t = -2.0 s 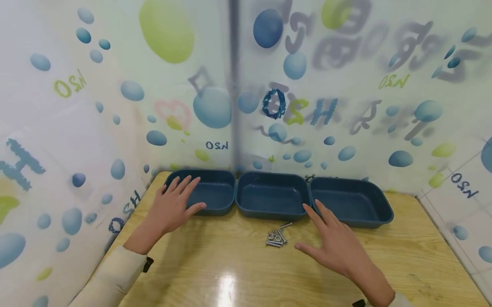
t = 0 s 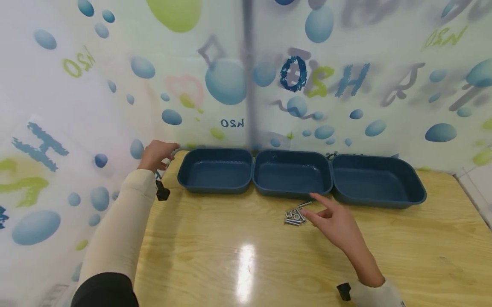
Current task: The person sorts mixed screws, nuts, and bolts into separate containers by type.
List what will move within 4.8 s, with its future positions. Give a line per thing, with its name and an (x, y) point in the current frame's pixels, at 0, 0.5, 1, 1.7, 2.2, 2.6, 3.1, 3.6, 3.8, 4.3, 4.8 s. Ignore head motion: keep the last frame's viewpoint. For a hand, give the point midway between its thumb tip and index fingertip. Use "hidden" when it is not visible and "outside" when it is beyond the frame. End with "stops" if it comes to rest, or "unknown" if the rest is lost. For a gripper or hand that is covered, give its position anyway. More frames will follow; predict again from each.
silver bolt: (292, 223) (292, 223) (292, 223) (292, 222) (292, 223) (293, 224) (295, 223) (291, 219) (290, 219) (287, 210) (278, 196)
left hand: (170, 147) (175, 156) (180, 158) stops
right hand: (301, 201) (298, 210) (291, 221) (288, 224) (289, 225) (290, 225) (292, 224) (289, 220) (289, 220) (286, 213) (277, 200)

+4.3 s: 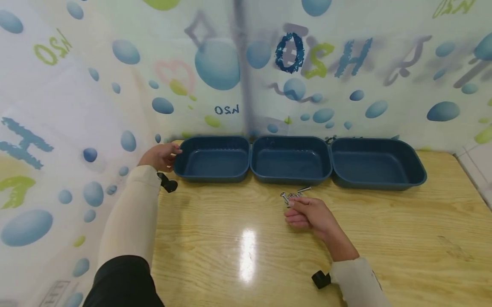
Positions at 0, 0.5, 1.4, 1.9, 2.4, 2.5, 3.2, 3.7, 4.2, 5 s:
silver bolt: (286, 200) (276, 186) (248, 163) (239, 158) (238, 162) (238, 163) (238, 170) stops
right hand: (285, 202) (275, 189) (246, 166) (236, 161) (235, 159) (234, 158) (242, 160) (258, 164) (278, 170) (293, 191)

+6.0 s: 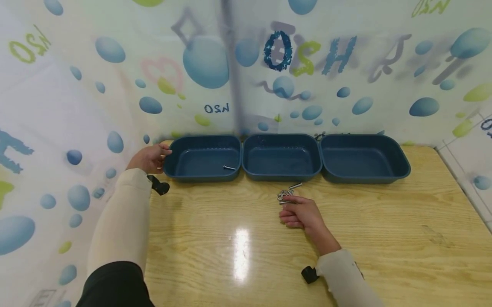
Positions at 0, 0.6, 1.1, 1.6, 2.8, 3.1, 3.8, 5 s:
silver bolt: (284, 202) (285, 203) (285, 204) (284, 204) (257, 175) (243, 166) (222, 149) (198, 163)
right hand: (279, 202) (278, 204) (277, 205) (278, 204) (254, 173) (241, 163) (221, 146) (222, 143)

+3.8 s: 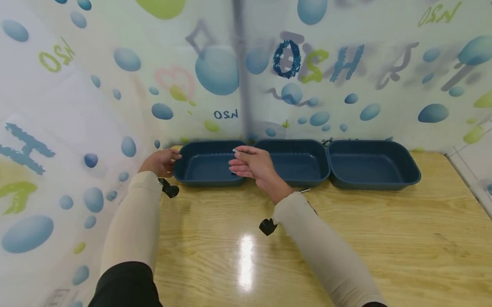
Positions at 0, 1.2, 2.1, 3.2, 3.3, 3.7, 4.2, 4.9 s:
silver bolt: (235, 152) (217, 164) stops
right hand: (231, 150) (231, 148) (253, 148) (288, 163) (290, 166) (296, 180) (299, 195) (297, 200)

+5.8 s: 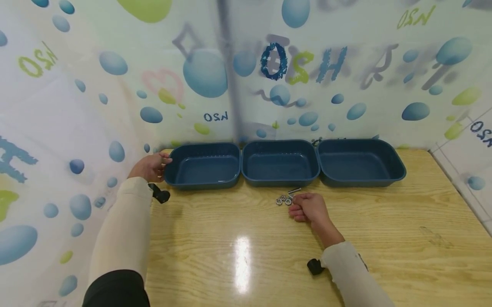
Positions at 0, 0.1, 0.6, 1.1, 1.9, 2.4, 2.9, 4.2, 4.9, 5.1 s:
silver bolt: (293, 200) (292, 198) (277, 186) (258, 170) (230, 154) (230, 171) stops
right hand: (290, 198) (289, 197) (275, 187) (256, 170) (229, 154) (224, 151) (230, 150) (256, 148) (275, 156) (279, 159)

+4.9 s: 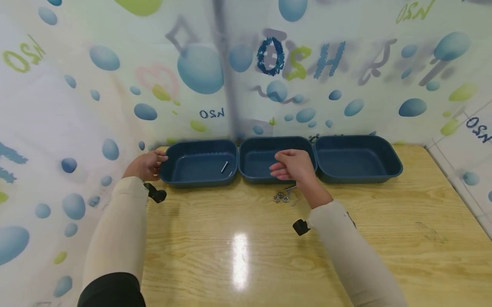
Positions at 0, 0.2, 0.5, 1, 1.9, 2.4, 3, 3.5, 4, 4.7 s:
silver bolt: (291, 188) (291, 188) (291, 188) (291, 188) (291, 188) (291, 188) (293, 190) (292, 190) (286, 187) (260, 164)
right hand: (272, 154) (276, 156) (280, 161) (284, 170) (288, 185) (289, 186) (287, 190) (287, 192) (280, 187) (254, 164)

